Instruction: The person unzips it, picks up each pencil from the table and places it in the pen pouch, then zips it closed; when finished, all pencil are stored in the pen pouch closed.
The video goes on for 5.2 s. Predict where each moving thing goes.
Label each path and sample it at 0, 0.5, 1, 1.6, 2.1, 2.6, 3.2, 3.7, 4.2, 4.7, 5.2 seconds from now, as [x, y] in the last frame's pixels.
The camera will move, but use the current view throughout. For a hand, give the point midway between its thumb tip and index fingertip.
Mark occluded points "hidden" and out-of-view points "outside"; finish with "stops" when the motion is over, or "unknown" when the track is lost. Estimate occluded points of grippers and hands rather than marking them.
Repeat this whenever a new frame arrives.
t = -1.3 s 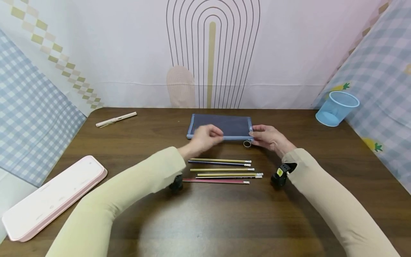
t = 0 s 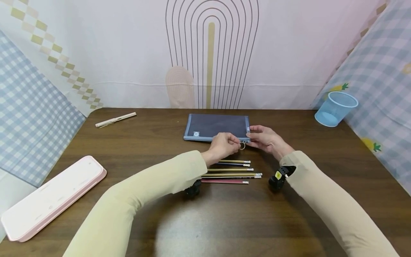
blue mesh zip pen pouch: [218, 126] [217, 124] [222, 124] [228, 123] [230, 124] [231, 124] [233, 123] [232, 126] stops
left hand: [242, 145] [229, 140] [215, 136] [200, 133] [194, 134] [193, 134] [192, 135] [193, 139] [195, 137] [198, 123] [200, 124]
right hand: [248, 132] [248, 131] [253, 129] [259, 128] [261, 128] [262, 128] [264, 128] [263, 130] [262, 128] [263, 127] [266, 126]

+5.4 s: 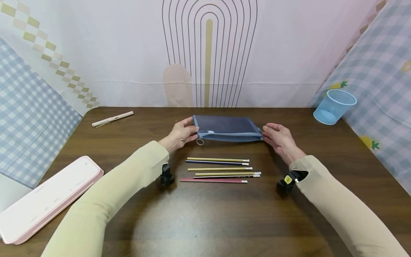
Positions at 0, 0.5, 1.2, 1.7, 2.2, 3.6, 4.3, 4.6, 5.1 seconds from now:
blue mesh zip pen pouch: [227, 128] [226, 126] [227, 129] [226, 125] [225, 127] [219, 126] stops
left hand: [198, 123] [198, 123] [197, 125] [226, 132] [222, 123] [215, 119] [213, 120] stops
right hand: [265, 125] [238, 137] [235, 134] [229, 131] [228, 132] [224, 156] [224, 162] [225, 163] [228, 165]

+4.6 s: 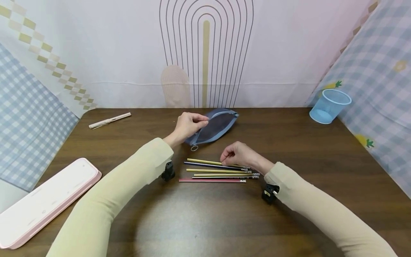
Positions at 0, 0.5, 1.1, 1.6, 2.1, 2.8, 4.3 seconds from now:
yellow pencil: [218, 163] [220, 164] [235, 156] [238, 142] [229, 138] [220, 133] hidden
left hand: [210, 121] [210, 122] [208, 120] [210, 122] [214, 125] [217, 127] [218, 126]
right hand: [224, 163] [226, 164] [239, 156] [238, 143] [231, 136] [224, 131] [226, 152]

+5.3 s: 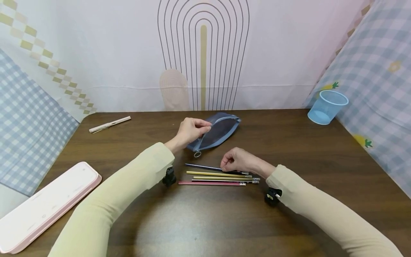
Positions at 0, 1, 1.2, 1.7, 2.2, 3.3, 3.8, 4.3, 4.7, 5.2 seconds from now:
dark blue pencil: [217, 168] [240, 151] [240, 143] [225, 139] [219, 136] hidden hidden hidden hidden hidden
yellow pencil: [219, 174] [219, 174] [219, 174] [219, 174] [219, 174] [219, 174] [219, 174] [219, 172] [225, 164] [237, 144]
right hand: [225, 169] [244, 153] [242, 146] [227, 139] [220, 135] [217, 142] [225, 174] [227, 173] [232, 166] [236, 146]

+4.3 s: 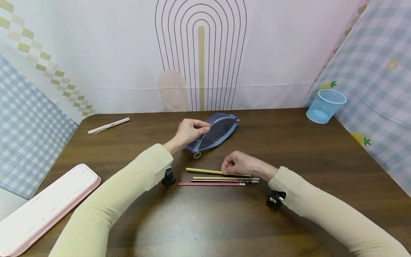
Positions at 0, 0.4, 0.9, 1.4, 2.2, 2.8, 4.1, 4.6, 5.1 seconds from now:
yellow pencil: [218, 172] [225, 164] [237, 144] [222, 138] [215, 134] hidden hidden hidden hidden
yellow pencil: [226, 178] [226, 178] [226, 178] [226, 178] [226, 178] [226, 178] [224, 178] [231, 167] [236, 153]
right hand: [226, 173] [231, 166] [235, 145] [222, 136] [214, 133] [220, 148] [228, 178] [233, 168] [235, 152]

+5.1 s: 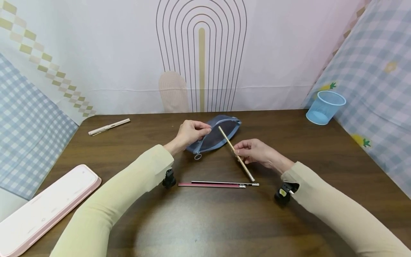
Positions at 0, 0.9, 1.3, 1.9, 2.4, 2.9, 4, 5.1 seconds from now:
yellow pencil: [236, 153] [222, 139] [218, 137] hidden hidden hidden hidden hidden
black pencil: [225, 183] [225, 183] [225, 183] [225, 183] [225, 183] [225, 183] [237, 164] [221, 142]
right hand: [235, 152] [224, 136] [222, 132] [218, 137] [224, 168] [227, 181] [239, 166] [224, 139]

